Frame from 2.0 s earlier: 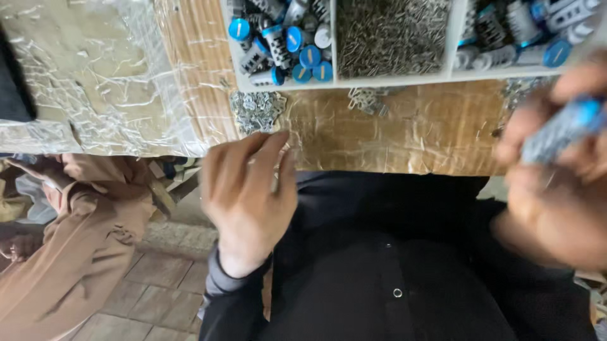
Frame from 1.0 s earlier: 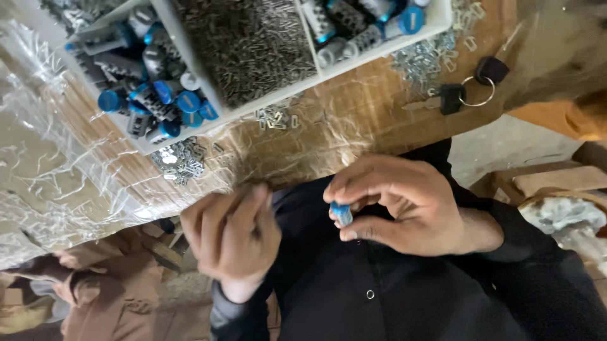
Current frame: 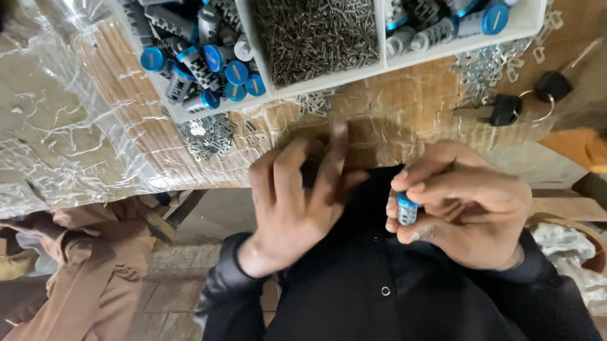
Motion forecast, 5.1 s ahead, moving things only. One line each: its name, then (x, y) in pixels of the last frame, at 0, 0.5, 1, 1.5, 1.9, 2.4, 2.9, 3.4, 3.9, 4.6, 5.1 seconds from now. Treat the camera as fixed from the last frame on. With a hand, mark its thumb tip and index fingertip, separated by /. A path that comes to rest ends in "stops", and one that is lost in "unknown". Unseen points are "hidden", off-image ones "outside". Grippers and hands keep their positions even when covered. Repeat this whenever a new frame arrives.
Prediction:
grey lock cylinder with blue cap: (407, 208) (406, 198) (393, 202) (352, 208) (390, 199) (358, 206) (358, 210) (399, 204) (396, 202) (375, 208) (385, 212)
left hand: (348, 170)/(335, 145) (318, 177)/(320, 177) (379, 212)/(380, 206) (297, 176)/(266, 153) (326, 201)/(328, 200) (346, 216)/(352, 212) (348, 210)/(337, 173) (345, 181)/(324, 145) (319, 178)/(303, 154) (364, 201)/(364, 209) (361, 210)/(351, 190)
right hand: (412, 227)/(413, 189) (409, 217)/(412, 178) (400, 215)/(398, 181) (363, 228)/(351, 195) (397, 218)/(393, 179) (370, 222)/(362, 185) (368, 230)/(360, 198) (404, 222)/(403, 180) (405, 218)/(402, 186) (387, 219)/(380, 184) (391, 233)/(385, 195)

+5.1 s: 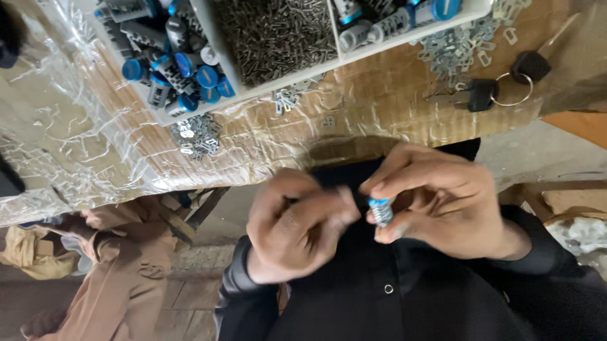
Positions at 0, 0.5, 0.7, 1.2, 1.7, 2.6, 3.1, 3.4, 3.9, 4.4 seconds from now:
grey lock cylinder with blue cap: (381, 210) (381, 194) (382, 195) (368, 233) (508, 174) hidden hidden hidden hidden hidden
grey lock cylinder with blue cap: hidden hidden hidden hidden hidden hidden outside outside outside (326, 3)
two black-headed keys on a ring: (508, 86) (508, 86) (508, 86) (508, 86) (416, 211) hidden hidden hidden hidden hidden
left hand: (359, 210)/(346, 189) (322, 168)/(319, 155) (305, 178)/(296, 176) (357, 241)/(361, 214) (427, 187)/(395, 171) (269, 10)/(264, 4) outside (309, 16)/outside (296, 11)/outside (296, 37)/(278, 18)
right hand: (389, 232)/(379, 193) (387, 212)/(387, 173) (385, 214)/(384, 174) (381, 251)/(371, 218) (503, 169)/(501, 149) outside outside outside outside (338, 22)/outside

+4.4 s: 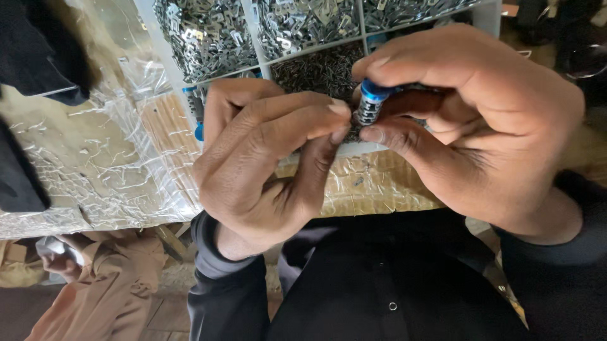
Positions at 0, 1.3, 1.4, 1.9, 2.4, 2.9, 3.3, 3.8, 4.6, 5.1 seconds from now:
grey lock cylinder with blue cap: (371, 102) (371, 88) (374, 88) (367, 110) (371, 105) (375, 89) (375, 107) (380, 83) (372, 109) (374, 93)
left hand: (344, 124)/(336, 115) (343, 87)/(330, 74) (347, 93)/(335, 85) (354, 124)/(338, 114) (353, 133)/(339, 117) (346, 98)/(325, 91) (347, 130)/(319, 122) (339, 98)/(330, 92) (346, 122)/(317, 121) (343, 102)/(331, 95)
right hand: (377, 114)/(386, 70) (379, 101)/(386, 54) (377, 100)/(390, 57) (375, 124)/(386, 91) (380, 115)/(396, 84) (381, 105)/(397, 59) (377, 128)/(395, 87) (379, 108)/(395, 64) (381, 123)/(394, 90) (383, 110)/(398, 66)

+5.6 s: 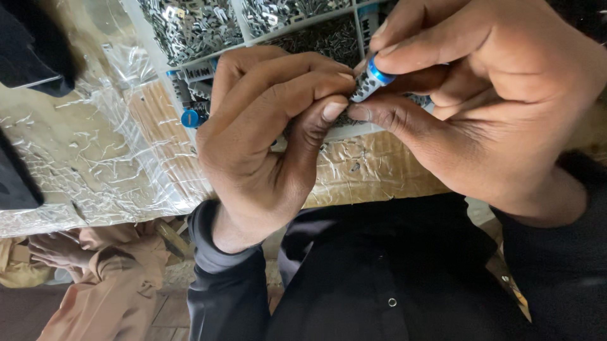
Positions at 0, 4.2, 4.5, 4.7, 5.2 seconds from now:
grey lock cylinder with blue cap: (371, 80) (455, 228) (442, 223) (464, 203) (540, 141)
two black-headed keys on a ring: hidden hidden hidden (316, 268) (521, 152)
right hand: (370, 100)/(400, 47) (451, 246)/(470, 221) (435, 238)/(455, 209) (456, 219)/(486, 186) (520, 154)/(583, 122)

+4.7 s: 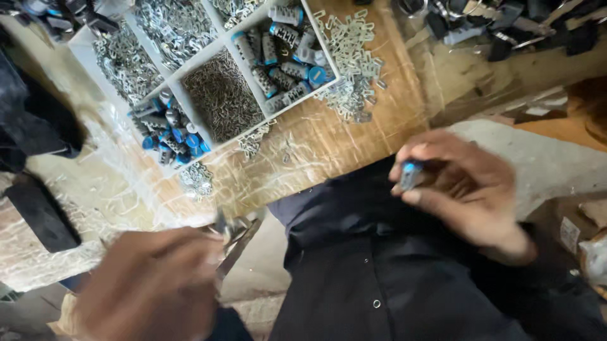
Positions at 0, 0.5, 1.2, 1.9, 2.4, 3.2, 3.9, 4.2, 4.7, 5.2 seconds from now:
grey lock cylinder with blue cap: (410, 176) (441, 103) (370, 219) (344, 212) (354, 206) (393, 204) (377, 210) (355, 206) (335, 215) (341, 215)
two black-headed keys on a ring: (222, 230) (411, 114) stops
left hand: (218, 237)/(223, 226) (343, 159)/(355, 135) (294, 192)/(286, 179) (305, 216)/(298, 206) (333, 200)/(326, 201) (338, 165)/(321, 130) (343, 184)/(320, 154) (276, 191)/(277, 194) (326, 232)/(331, 222) (336, 217)/(328, 205)
right hand: (411, 194)/(420, 156) (434, 119)/(462, 76) (375, 233)/(369, 204) (350, 229)/(343, 195) (358, 218)/(353, 191) (392, 220)/(392, 188) (377, 228)/(376, 196) (359, 224)/(357, 189) (349, 234)/(339, 205) (352, 231)/(344, 199)

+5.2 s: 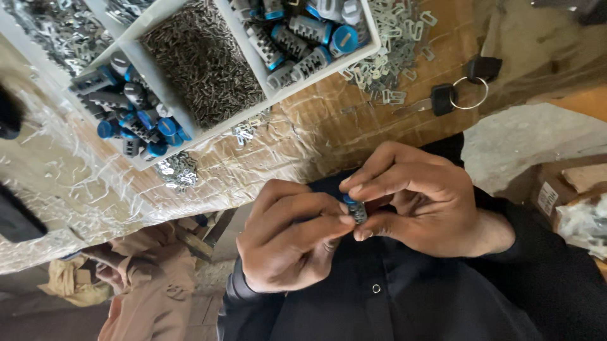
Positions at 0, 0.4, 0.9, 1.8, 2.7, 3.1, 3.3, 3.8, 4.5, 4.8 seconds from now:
grey lock cylinder with blue cap: (356, 208) (359, 212) (354, 226) (351, 205) (376, 218) (354, 202) (344, 203) (323, 225) (360, 202) (348, 207)
left hand: (354, 216)/(350, 209) (346, 222)/(344, 217) (347, 223)/(336, 195) (333, 228)/(337, 216) (329, 179)/(322, 159) (339, 228)/(327, 224) (331, 228)/(323, 219) (281, 190)/(230, 165) (324, 213)/(322, 219) (341, 228)/(336, 222)
right hand: (367, 226)/(360, 191) (369, 231)/(364, 198) (362, 248)/(353, 218) (364, 223)/(350, 195) (378, 237)/(378, 203) (361, 219)/(357, 184) (350, 219)/(344, 193) (337, 240)/(320, 212) (372, 214)/(362, 182) (361, 219)/(349, 191)

